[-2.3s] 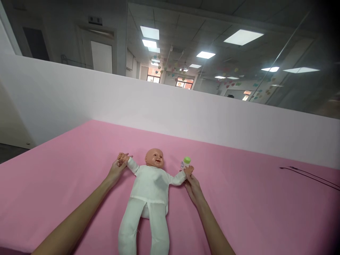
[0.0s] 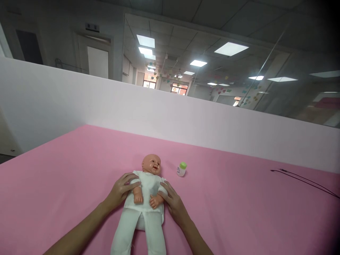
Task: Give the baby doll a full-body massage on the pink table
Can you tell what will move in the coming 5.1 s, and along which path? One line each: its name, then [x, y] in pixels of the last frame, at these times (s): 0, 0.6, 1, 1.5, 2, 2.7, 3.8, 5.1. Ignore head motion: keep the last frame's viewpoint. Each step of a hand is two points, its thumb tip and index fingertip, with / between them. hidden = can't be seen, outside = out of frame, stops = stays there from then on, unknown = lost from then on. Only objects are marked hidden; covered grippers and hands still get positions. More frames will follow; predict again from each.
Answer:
left hand: [131, 185]/[141, 184] [124, 172]/[125, 170] [131, 184]/[139, 181] [125, 173]/[125, 170] [128, 177]/[130, 173] [130, 185]/[136, 183] [124, 172]/[111, 159] [172, 157]/[179, 162]
right hand: [166, 197]/[158, 192] [175, 185]/[177, 177] [166, 195]/[160, 189] [175, 186]/[178, 179] [174, 186]/[174, 179] [167, 197]/[161, 191] [173, 185]/[176, 179] [183, 169]/[182, 161]

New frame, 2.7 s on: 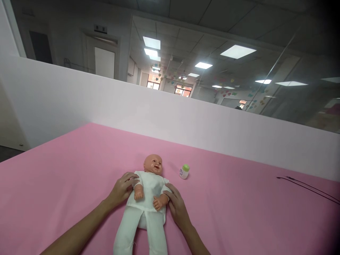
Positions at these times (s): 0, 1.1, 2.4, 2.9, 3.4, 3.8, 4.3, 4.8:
left hand: [133, 184]/[140, 183] [128, 172]/[116, 158] [176, 159]/[182, 165] unknown
right hand: [170, 199]/[164, 193] [176, 187]/[179, 181] [186, 172]/[186, 164] [175, 172]/[177, 161] [156, 193]/[164, 167] [151, 195]/[155, 172] [166, 186]/[167, 181] [161, 189]/[163, 180]

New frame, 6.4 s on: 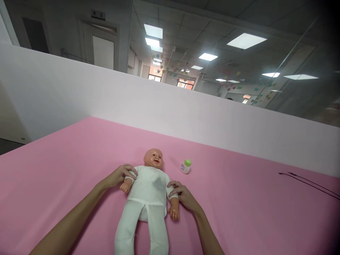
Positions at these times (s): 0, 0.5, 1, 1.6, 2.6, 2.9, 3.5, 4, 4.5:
left hand: [131, 180]/[136, 180] [137, 162]/[135, 168] [132, 180]/[135, 178] [137, 163]/[136, 171] [136, 165]/[133, 172] [132, 182]/[131, 182] [136, 165]/[132, 175] [133, 181]/[134, 179] [136, 166]/[133, 175]
right hand: [171, 195]/[169, 196] [170, 175]/[167, 179] [169, 190]/[169, 189] [170, 176]/[167, 181] [169, 179]/[166, 182] [169, 193]/[169, 191] [169, 178]/[171, 188] [169, 192]/[168, 189] [169, 182]/[168, 188]

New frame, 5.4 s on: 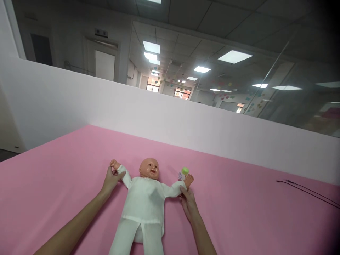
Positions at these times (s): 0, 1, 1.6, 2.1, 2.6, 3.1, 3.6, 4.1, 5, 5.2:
baby doll in white outfit: [144, 201] [145, 199] [148, 191] stops
left hand: [125, 170]/[117, 163] [130, 183]/[137, 184] [171, 168]/[175, 173] [176, 163]/[185, 168] [166, 169]/[168, 164] [150, 187]/[151, 176] [151, 181]/[144, 169] [158, 191]/[156, 176] [155, 188]/[151, 175] [151, 183]/[145, 171]
right hand: [181, 185]/[179, 183] [165, 193]/[162, 186] [185, 174]/[184, 168] [183, 174]/[181, 166] [162, 172]/[164, 161] [151, 195]/[153, 181] [157, 182]/[161, 174] [151, 189]/[149, 176] [152, 189]/[153, 177] [157, 183]/[162, 176]

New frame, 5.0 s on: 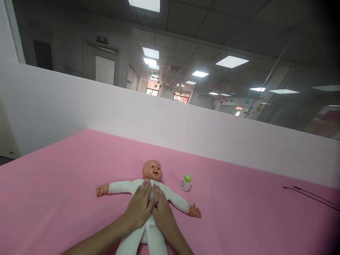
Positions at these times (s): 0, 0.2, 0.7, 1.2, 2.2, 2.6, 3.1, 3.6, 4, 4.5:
left hand: [156, 199]/[151, 184] [151, 193]/[144, 179] [152, 220]/[151, 195] [149, 200]/[142, 183] [146, 210]/[139, 191] [154, 195]/[148, 181] [147, 215]/[145, 193] [146, 201]/[140, 185] [155, 212]/[150, 192] [143, 213]/[139, 192]
right hand: [152, 200]/[153, 186] [157, 193]/[163, 184] [154, 216]/[155, 198] [156, 199]/[161, 187] [154, 212]/[157, 194] [154, 196]/[156, 184] [152, 216]/[154, 197] [158, 203]/[162, 190] [150, 209]/[150, 192] [159, 207]/[163, 193]

